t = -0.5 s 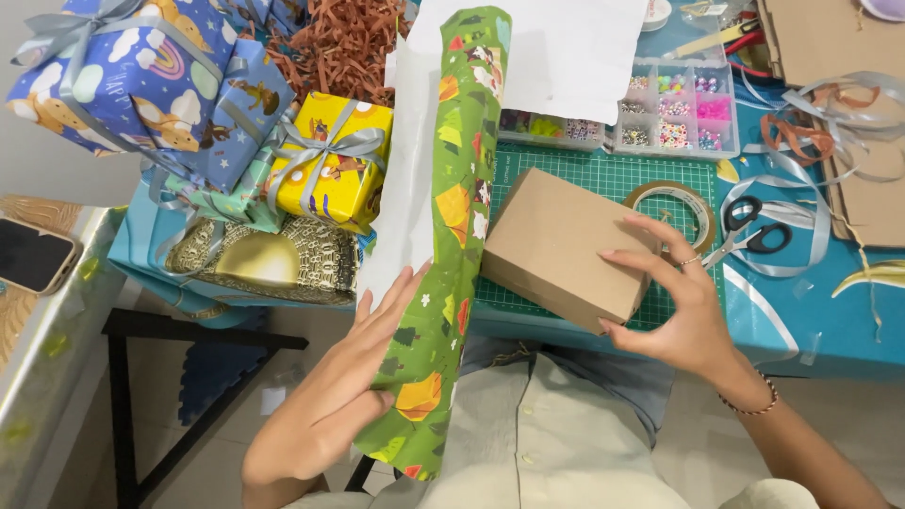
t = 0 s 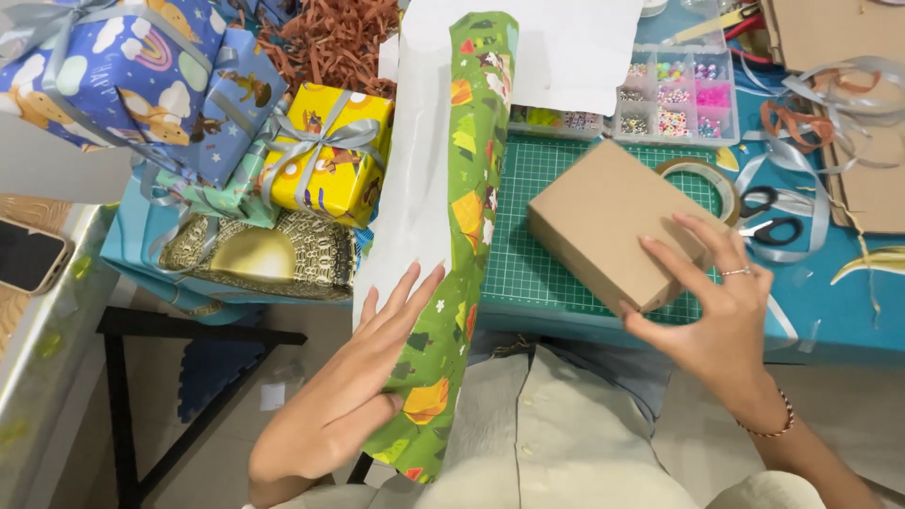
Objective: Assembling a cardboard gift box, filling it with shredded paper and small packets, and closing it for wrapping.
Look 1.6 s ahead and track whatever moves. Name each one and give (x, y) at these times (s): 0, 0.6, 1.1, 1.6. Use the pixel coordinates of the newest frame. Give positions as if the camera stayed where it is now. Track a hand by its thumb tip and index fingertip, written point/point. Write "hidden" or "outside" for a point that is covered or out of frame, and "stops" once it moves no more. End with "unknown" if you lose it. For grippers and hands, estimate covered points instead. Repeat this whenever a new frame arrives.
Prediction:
brown cardboard box: (617, 226) (781, 165) (576, 220) (523, 222)
green patterned wrapping paper: (441, 243) (502, 240) (496, 247) (481, 274)
left hand: (406, 391)/(440, 286) (580, 439)/(606, 352) (537, 375)/(555, 304) (385, 271)/(400, 214)
right hand: (629, 304)/(645, 244) (829, 304)/(790, 301) (635, 270)/(632, 227) (562, 292)/(541, 241)

